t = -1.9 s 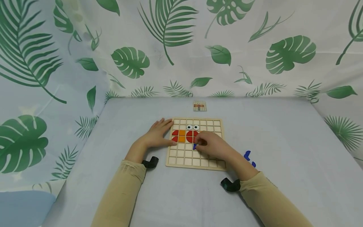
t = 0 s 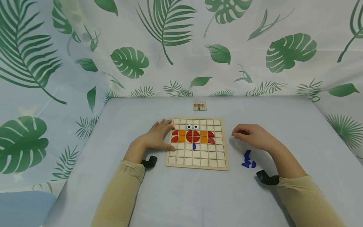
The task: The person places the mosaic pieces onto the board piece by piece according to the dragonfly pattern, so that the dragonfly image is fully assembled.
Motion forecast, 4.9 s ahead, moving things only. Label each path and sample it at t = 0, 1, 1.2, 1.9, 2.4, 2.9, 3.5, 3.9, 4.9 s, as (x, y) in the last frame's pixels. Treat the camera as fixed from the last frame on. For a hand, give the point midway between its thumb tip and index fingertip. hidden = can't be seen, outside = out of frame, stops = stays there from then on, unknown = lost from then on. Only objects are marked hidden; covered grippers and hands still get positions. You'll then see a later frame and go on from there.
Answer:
blue semicircle mosaic piece: (248, 152) (245, 149) (244, 148) (243, 146) (243, 144) (223, 139) (201, 139) (193, 143) (191, 146)
right hand: (238, 135) (249, 146) (248, 147) (249, 146) (249, 144) (229, 140) (207, 140) (200, 144) (197, 146)

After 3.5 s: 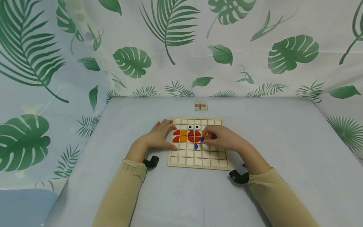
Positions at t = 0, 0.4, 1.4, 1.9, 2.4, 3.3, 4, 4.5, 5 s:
blue semicircle mosaic piece: (202, 139) (195, 143) (192, 146) stops
right hand: (209, 140) (201, 144) (198, 147) (197, 147) (198, 146) (234, 137) (252, 152) stops

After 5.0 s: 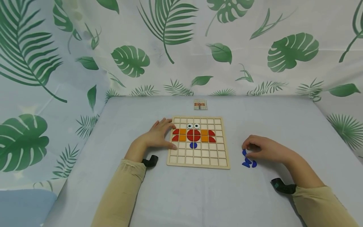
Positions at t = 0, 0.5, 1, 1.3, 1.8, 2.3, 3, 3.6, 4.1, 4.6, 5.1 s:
blue semicircle mosaic piece: (244, 152) (240, 146) (223, 140) (211, 140) (196, 145) (191, 150) stops
right hand: (249, 152) (246, 147) (229, 141) (217, 142) (203, 146) (197, 151) (197, 152) (196, 153) (199, 151) (223, 147) (251, 153)

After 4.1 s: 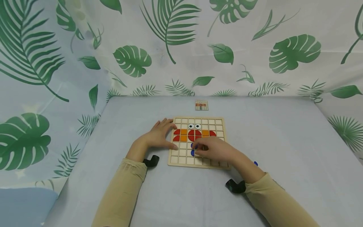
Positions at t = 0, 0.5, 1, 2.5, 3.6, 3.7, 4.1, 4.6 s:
blue semicircle mosaic piece: (256, 163) (256, 163) (256, 163) (255, 162) (240, 148) (235, 146) (220, 143) (205, 144)
right hand: (200, 151) (224, 148) (252, 154) (259, 162) (246, 149) (241, 147) (225, 144) (211, 146)

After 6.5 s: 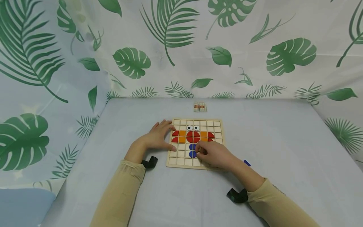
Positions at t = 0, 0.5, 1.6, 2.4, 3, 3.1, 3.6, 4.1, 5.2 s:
blue semicircle mosaic piece: (247, 163) (247, 163) (247, 163) (247, 163) (246, 162) (246, 161) (244, 158) (231, 148) (193, 153)
right hand: (203, 154) (202, 154) (242, 153) (251, 162) (251, 161) (251, 161) (250, 157) (237, 149) (200, 153)

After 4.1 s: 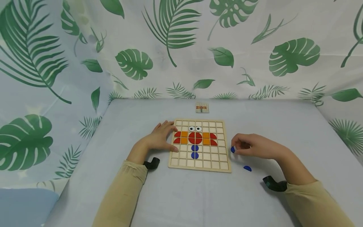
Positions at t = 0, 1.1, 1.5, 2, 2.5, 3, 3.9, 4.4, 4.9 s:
blue semicircle mosaic piece: (233, 149) (195, 154) (192, 158) (192, 161) stops
right hand: (239, 150) (202, 154) (199, 159) (198, 161) (198, 161) (197, 161) (206, 152) (238, 154) (250, 162)

